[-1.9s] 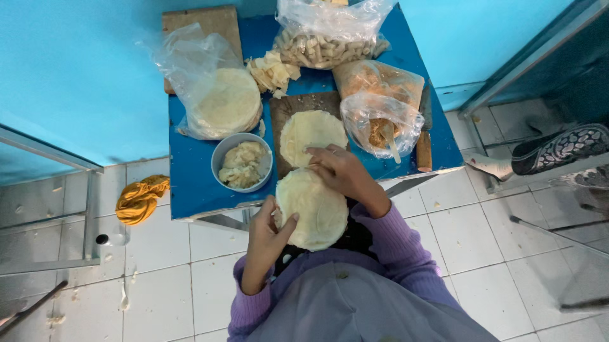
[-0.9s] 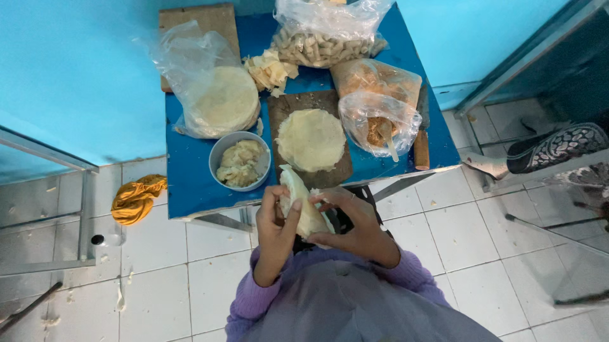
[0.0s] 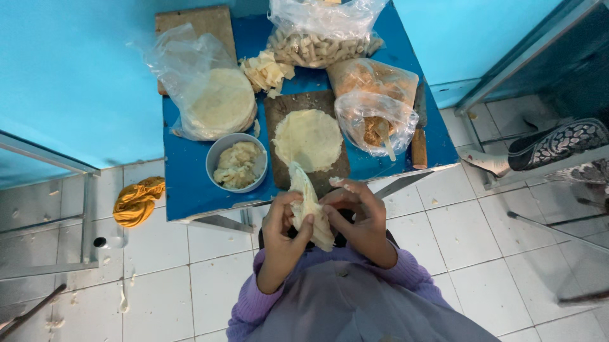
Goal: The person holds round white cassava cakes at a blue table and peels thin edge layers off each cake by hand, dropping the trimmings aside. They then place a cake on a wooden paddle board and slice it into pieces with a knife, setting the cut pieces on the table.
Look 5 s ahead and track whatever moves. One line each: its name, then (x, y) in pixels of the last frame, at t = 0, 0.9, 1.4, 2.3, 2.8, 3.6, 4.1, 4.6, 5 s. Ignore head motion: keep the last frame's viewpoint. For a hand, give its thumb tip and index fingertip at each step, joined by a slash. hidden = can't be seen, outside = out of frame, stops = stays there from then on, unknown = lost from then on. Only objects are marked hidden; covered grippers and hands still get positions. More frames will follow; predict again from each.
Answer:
stack of round white wrappers: (309, 207) (304, 215) (280, 229) (212, 250) (235, 243) (308, 191) (292, 197) (294, 204) (282, 212)
thin round white wrapper: hidden (315, 202) (313, 199) (338, 120) (310, 140) stops
left hand: (311, 217)/(301, 199) (304, 220)/(292, 207) (253, 226)/(259, 189) (194, 271)/(174, 266) (207, 246)/(202, 217) (311, 203)/(298, 178) (294, 204)/(278, 185) (277, 203)/(272, 184) (251, 205)/(260, 176)
right hand: (327, 209)/(338, 182) (312, 206)/(322, 158) (334, 183)/(340, 145) (345, 114)/(362, 86) (324, 166)/(302, 148) (331, 203)/(343, 180) (309, 206)/(317, 162) (314, 194)/(321, 157) (321, 191)/(325, 154)

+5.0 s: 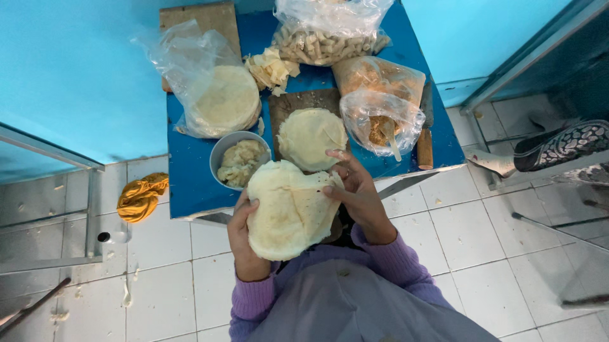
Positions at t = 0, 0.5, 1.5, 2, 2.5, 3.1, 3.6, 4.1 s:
stack of round white wrappers: (285, 211) (281, 209) (283, 201) (272, 211) (230, 216) (235, 217) (246, 214) (249, 213)
thin round white wrapper: (316, 198) (315, 207) (342, 197) (351, 196) (345, 151) (314, 139) stops
left hand: (253, 204)/(263, 175) (263, 197)/(276, 170) (276, 205)/(253, 158) (253, 216)/(237, 163) (206, 229)/(180, 188) (213, 230)/(181, 188) (227, 227)/(197, 186) (231, 227)/(198, 183)
right hand: (324, 190)/(329, 152) (310, 227)/(313, 163) (367, 191)/(340, 147) (378, 192)/(346, 146) (357, 163)/(352, 106) (333, 130)/(338, 89) (298, 129)/(278, 114) (294, 121)/(282, 99)

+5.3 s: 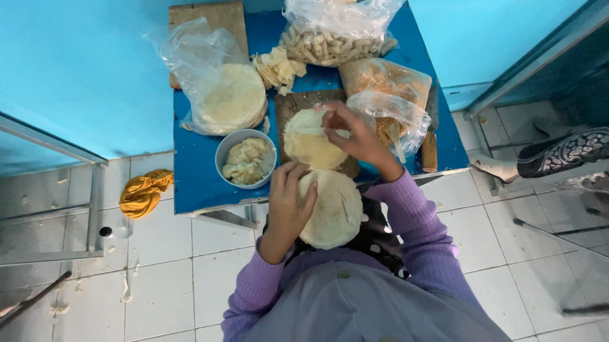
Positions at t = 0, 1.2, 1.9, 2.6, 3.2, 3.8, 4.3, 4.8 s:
stack of round white wrappers: (327, 208) (325, 212) (325, 212) (325, 209) (318, 188) (312, 190) (307, 203) (292, 206)
thin round white wrapper: (312, 131) (326, 176) (318, 136) stops
thin round white wrapper: hidden hidden hidden hidden hidden hidden (318, 195) (337, 195)
left hand: (315, 183)/(305, 163) (297, 159)/(292, 148) (275, 184)/(268, 170) (313, 209)/(291, 178) (282, 197)/(304, 180) (318, 211)/(307, 185) (308, 204)/(298, 202) (275, 203)/(270, 183)
right hand: (326, 134)/(316, 108) (335, 173)/(339, 125) (319, 156)/(304, 133) (351, 197)/(362, 177) (323, 232)/(339, 212) (317, 201)/(335, 178) (309, 211)/(331, 168) (349, 192)/(363, 156)

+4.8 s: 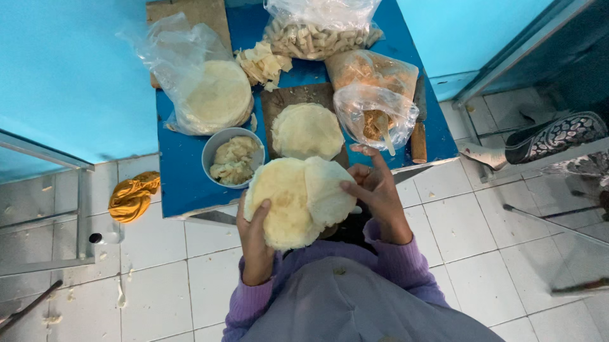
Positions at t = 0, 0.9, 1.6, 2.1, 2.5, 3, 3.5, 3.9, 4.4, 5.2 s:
stack of round white wrappers: (285, 203) (227, 208) (240, 208) (244, 206) (288, 196) (308, 195) (301, 197) (299, 198) (279, 203) (213, 215)
thin round white wrapper: (329, 190) (306, 134) (306, 135) (307, 135) (309, 133) (309, 133) (309, 133) (309, 133) (309, 133) hidden
thin round white wrapper: hidden hidden hidden hidden hidden hidden (312, 195) (315, 197) (325, 190) (307, 130)
left hand: (268, 201)/(262, 181) (205, 224)/(188, 204) (219, 220)/(203, 200) (223, 218)/(209, 198) (261, 210)/(264, 188) (291, 210)/(298, 205) (297, 202)/(287, 206) (294, 199)/(283, 203) (257, 201)/(249, 195) (185, 225)/(167, 215)
right hand: (342, 186)/(354, 149) (314, 157)/(305, 133) (331, 133)/(333, 104) (332, 123)/(337, 93) (314, 204)/(324, 175) (313, 207)/(327, 182) (323, 194)/(326, 166) (321, 194)/(333, 161) (352, 181)/(361, 151) (317, 146)/(295, 128)

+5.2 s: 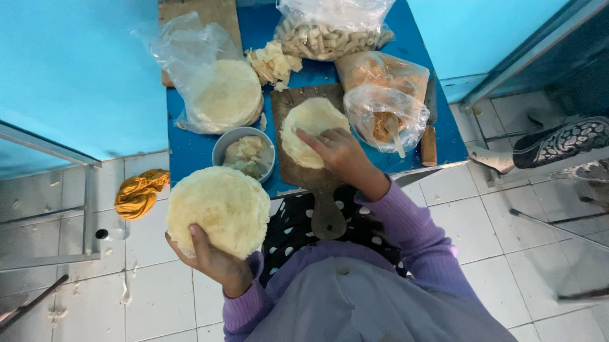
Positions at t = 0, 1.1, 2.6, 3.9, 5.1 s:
stack of round white wrappers: (219, 214) (312, 189) (298, 199) (220, 218) (276, 203)
thin round white wrapper: hidden hidden (331, 195) (315, 134) (316, 132)
left hand: (191, 224)/(174, 213) (301, 208)/(304, 204) (281, 206)/(269, 209) (195, 234)/(181, 219) (260, 208)/(254, 197)
right hand: (324, 147)/(302, 128) (311, 225)/(328, 205) (344, 190)/(356, 142) (321, 160)/(321, 130) (319, 184)/(328, 151)

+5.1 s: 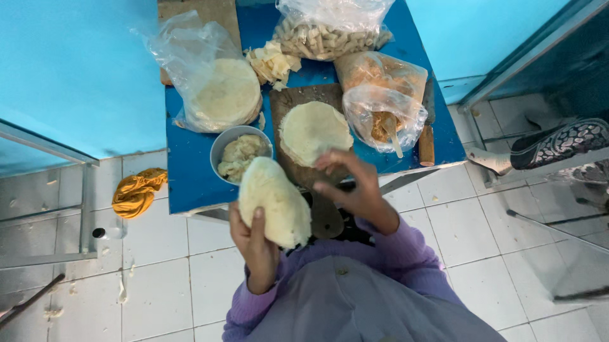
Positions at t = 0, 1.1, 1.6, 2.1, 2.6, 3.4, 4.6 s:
stack of round white wrappers: (274, 202) (314, 193) (308, 193) (281, 194) (224, 215) (257, 209) (309, 193)
thin round white wrapper: hidden hidden (321, 194) (333, 184) (378, 173) (313, 133) (314, 134)
left hand: (258, 207)/(252, 197) (304, 201)/(302, 195) (320, 215)/(305, 194) (266, 199)/(259, 185) (197, 231)/(189, 209) (241, 212)/(233, 193) (311, 200)/(305, 192)
right hand: (317, 183)/(326, 150) (336, 194)/(352, 166) (314, 213)/(328, 166) (342, 186)/(357, 151) (366, 165)/(383, 125) (334, 162)/(319, 145) (330, 204)/(337, 175)

